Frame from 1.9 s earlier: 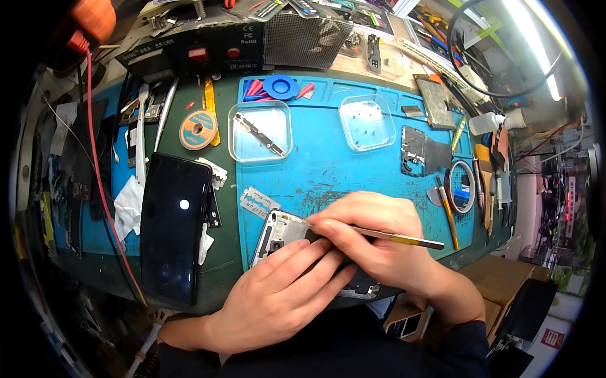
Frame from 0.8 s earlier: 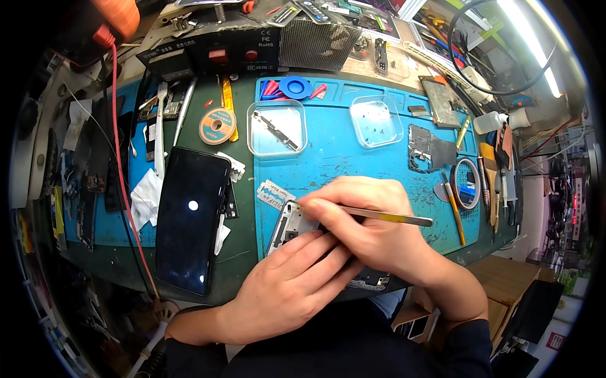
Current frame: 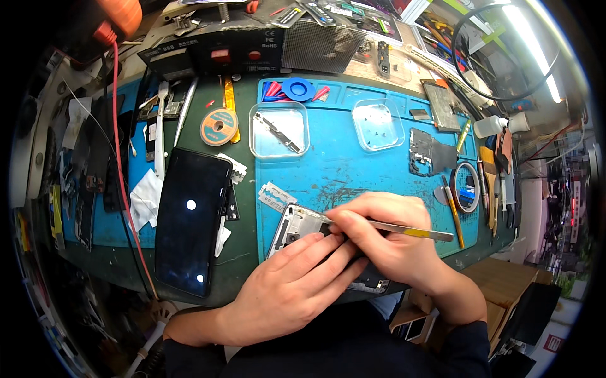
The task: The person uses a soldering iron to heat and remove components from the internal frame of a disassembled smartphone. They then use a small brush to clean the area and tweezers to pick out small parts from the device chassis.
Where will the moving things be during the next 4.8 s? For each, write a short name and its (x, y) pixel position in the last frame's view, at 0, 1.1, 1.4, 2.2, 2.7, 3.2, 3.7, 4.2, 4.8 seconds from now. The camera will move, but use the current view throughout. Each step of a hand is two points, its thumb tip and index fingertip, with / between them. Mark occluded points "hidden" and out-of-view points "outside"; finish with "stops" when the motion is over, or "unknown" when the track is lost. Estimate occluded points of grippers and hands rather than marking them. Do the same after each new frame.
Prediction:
silver smartphone internal frame: (328, 249) (333, 252) (336, 249) (339, 293) (347, 297) stops
metal tweezers with yellow band: (390, 228) (429, 267) (405, 278) (420, 266) (418, 280) (414, 283) stops
left hand: (330, 286)/(356, 263) (324, 300)/(306, 295) (331, 300)/(331, 267) (337, 301)/(353, 268) (352, 305)/(354, 268) (353, 304)/(352, 270) stops
right hand: (340, 218)/(338, 216) (391, 273)/(376, 272) (372, 257)/(378, 227) (390, 261)/(394, 240) (392, 266)/(396, 255) (388, 268)/(394, 254) stops

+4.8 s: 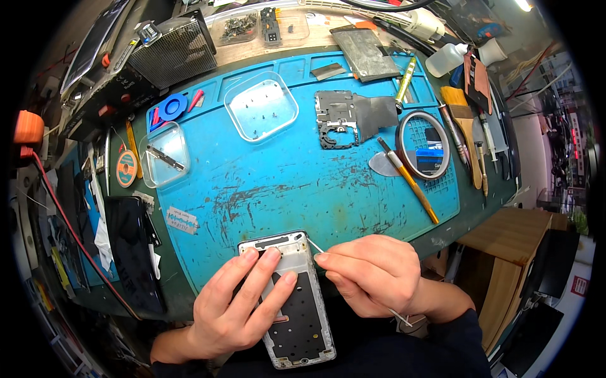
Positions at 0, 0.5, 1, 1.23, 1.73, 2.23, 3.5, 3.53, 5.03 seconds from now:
metal tweezers with yellow band: (362, 284) (361, 285) (359, 284) (358, 284) (358, 288) (356, 284) (375, 265) (375, 265) (366, 246)
left hand: (292, 312)/(286, 272) (290, 309)/(284, 271) (287, 305)/(284, 271) (288, 306)/(284, 271) (287, 302)/(284, 268) (286, 297)/(288, 269) (285, 296)/(290, 267) (284, 295)/(290, 267) (274, 301)/(285, 266)
right hand: (326, 269)/(323, 254) (325, 268)/(322, 254) (323, 267)/(322, 254) (324, 262)/(318, 251) (323, 267)/(320, 253) (323, 265)/(320, 251) (329, 253)/(325, 243) (330, 253)/(326, 242) (316, 242)/(307, 235)

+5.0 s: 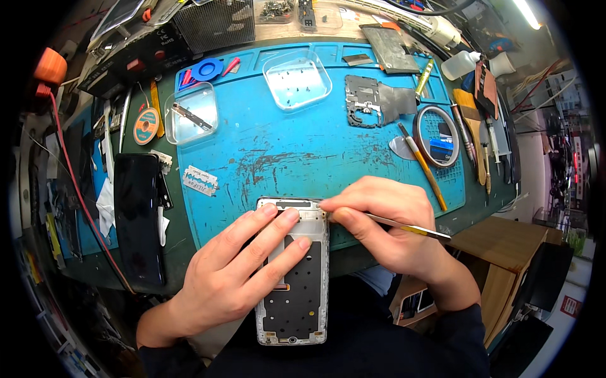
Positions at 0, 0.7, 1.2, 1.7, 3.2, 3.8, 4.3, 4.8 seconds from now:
silver smartphone internal frame: (294, 272) (294, 271) (289, 271) (289, 269) (283, 238) stops
metal tweezers with yellow band: (384, 221) (366, 214) (353, 212) (329, 162) (393, 301) (416, 292) (393, 196) (393, 196)
dark green rotary tool with thin metal tip: hidden hidden hidden hidden hidden hidden (34, 234) (46, 248)
left hand: (284, 277)/(301, 239) (273, 266)/(307, 245) (264, 260)/(301, 243) (265, 260)/(302, 239) (300, 323)/(272, 312) (298, 338)/(262, 328) (55, 279)/(52, 274) (56, 268)/(50, 265)
right hand: (337, 214)/(328, 207) (314, 210)/(312, 207) (299, 209)/(297, 207) (274, 190)/(271, 187) (375, 309)/(344, 310) (369, 292)/(356, 286) (433, 177)/(428, 150) (456, 211)/(460, 192)

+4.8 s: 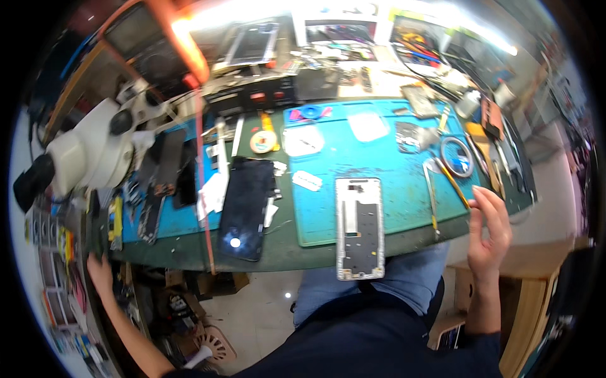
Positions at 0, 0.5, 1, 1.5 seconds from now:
dark green rotary tool with thin metal tip: (96, 232) (358, 297) (456, 239) (441, 212)
left hand: (101, 252)/(94, 248) (341, 310)/(334, 290) (323, 273)/(355, 248) (399, 251)/(399, 198)
right hand: (476, 208)/(474, 191) (340, 327)/(356, 265) (454, 257)/(452, 223) (452, 235)/(439, 197)

